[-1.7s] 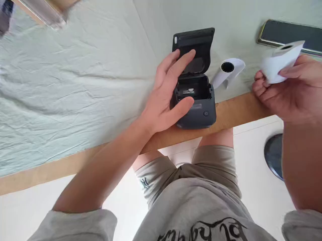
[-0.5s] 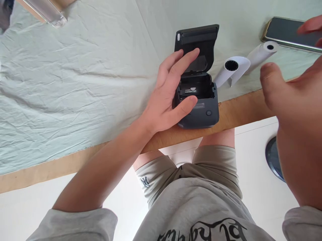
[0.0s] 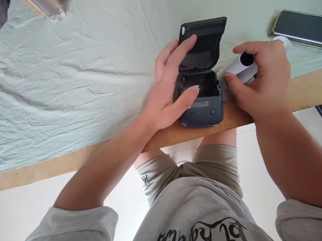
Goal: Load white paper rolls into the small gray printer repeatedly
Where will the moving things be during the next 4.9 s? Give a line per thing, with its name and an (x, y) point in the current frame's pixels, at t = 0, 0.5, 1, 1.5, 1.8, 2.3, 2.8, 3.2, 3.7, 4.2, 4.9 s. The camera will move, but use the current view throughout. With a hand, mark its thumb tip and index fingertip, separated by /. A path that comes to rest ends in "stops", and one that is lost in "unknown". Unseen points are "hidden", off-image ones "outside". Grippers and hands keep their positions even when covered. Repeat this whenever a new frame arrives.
thin white paper roll with wide black core: (238, 69) (211, 73) (200, 85) hidden hidden hidden (202, 88) (200, 86) (198, 85) (197, 84) (202, 105)
left hand: (183, 102)/(200, 42) (183, 93)/(183, 38) (173, 79)/(176, 37) (182, 76)/(178, 50) (191, 83)/(188, 63) (188, 98)/(195, 62) (193, 73)/(191, 58) (191, 70)/(192, 58) (190, 70)/(189, 56) (194, 69)/(192, 56) (197, 70)/(188, 66)
right hand: (220, 81)/(226, 54) (206, 84)/(205, 70) (204, 83)/(203, 82) (235, 100)/(215, 103) (213, 98)/(210, 92) (210, 98)/(210, 92) (217, 96)/(213, 92) (213, 95)/(206, 87) (202, 99)/(195, 96) (212, 102)/(191, 92) (219, 134)/(207, 126)

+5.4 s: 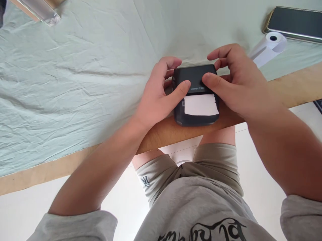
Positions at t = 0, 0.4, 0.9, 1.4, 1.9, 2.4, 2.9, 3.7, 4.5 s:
small gray label printer: (196, 95) (196, 96) (204, 96) (195, 89) (195, 91) (195, 93) (196, 101) stops
thin white paper roll with wide black core: (200, 104) (200, 104) (200, 104) (200, 104) (200, 104) (200, 104) (200, 104) (200, 104) (196, 93)
left hand: (188, 81)/(183, 69) (189, 81)/(175, 87) (199, 86)/(194, 81) (187, 78)/(185, 79) (184, 87)/(179, 81) (189, 127)/(175, 84) (195, 132)/(178, 92) (193, 125)/(179, 94) (194, 124)/(177, 93)
right hand: (197, 76)/(203, 61) (194, 81)/(196, 70) (207, 95)/(205, 63) (196, 67)/(191, 60) (205, 59)/(193, 64) (206, 61)/(192, 68) (205, 62)/(195, 78) (202, 97)/(202, 69) (201, 93)/(191, 85)

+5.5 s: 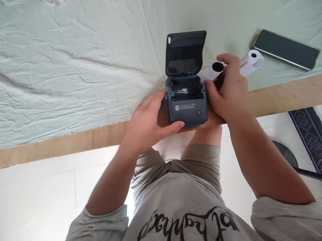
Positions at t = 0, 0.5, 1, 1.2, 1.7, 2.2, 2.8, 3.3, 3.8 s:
thick white paper roll with small core: (250, 63) (247, 65) (257, 57) (263, 52) (191, 80) (184, 94) (188, 101) (191, 108) (191, 108)
left hand: (178, 121)/(167, 93) (179, 121)/(168, 93) (179, 122)/(168, 94) (180, 121)/(169, 93) (181, 121)/(169, 93) (183, 123)/(176, 90) (177, 125)/(181, 112) (179, 126)/(182, 114) (176, 129)/(179, 94)
right hand: (204, 85)/(212, 60) (227, 75)/(243, 57) unknown

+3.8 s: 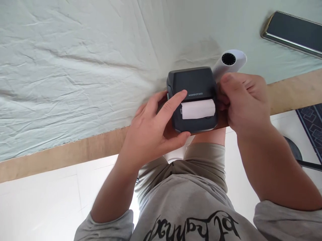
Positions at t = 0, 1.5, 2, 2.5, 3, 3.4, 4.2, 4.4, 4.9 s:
thick white paper roll with small core: (198, 108) (198, 108) (192, 93) (216, 82) (244, 69) (269, 58) stops
thin white paper roll with wide black core: (227, 65) (227, 65) (227, 65) (227, 65) (227, 65) (227, 65) (209, 70) (195, 76) (192, 97)
left hand: (181, 132)/(183, 93) (188, 126)/(171, 91) (187, 125)/(170, 91) (189, 127)/(171, 91) (188, 126)/(171, 91) (187, 126)/(171, 91) (189, 126)/(171, 91) (189, 126)/(171, 91) (190, 128)/(189, 104)
right hand: (213, 73)/(231, 102) (197, 88)/(227, 94) (196, 87)/(192, 83) unknown

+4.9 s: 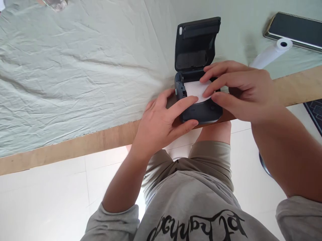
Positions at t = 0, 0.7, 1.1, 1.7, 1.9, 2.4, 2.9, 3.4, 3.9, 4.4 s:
thin white paper roll with wide black core: (198, 90) (203, 101) stops
left hand: (196, 121)/(195, 99) (197, 121)/(192, 94) (196, 120)/(186, 87) (193, 119)/(186, 86) (194, 117)/(187, 85) (195, 123)/(178, 84) (202, 126)/(179, 88) (194, 127)/(179, 86) (194, 127)/(181, 82) (195, 126)/(184, 85)
right hand: (210, 92)/(202, 96) (202, 76)/(199, 65) (201, 82)/(196, 68) (202, 81)/(198, 70) (202, 81)/(197, 70) (188, 92)/(186, 75) (176, 87)/(176, 73) (205, 74)/(193, 66) (212, 94)/(196, 70) (212, 92)/(198, 64)

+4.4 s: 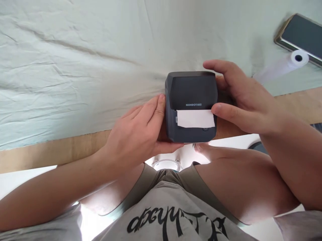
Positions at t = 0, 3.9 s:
thick white paper roll with small core: (283, 66) (199, 82)
right hand: (208, 109)/(196, 68) (191, 87)/(190, 83)

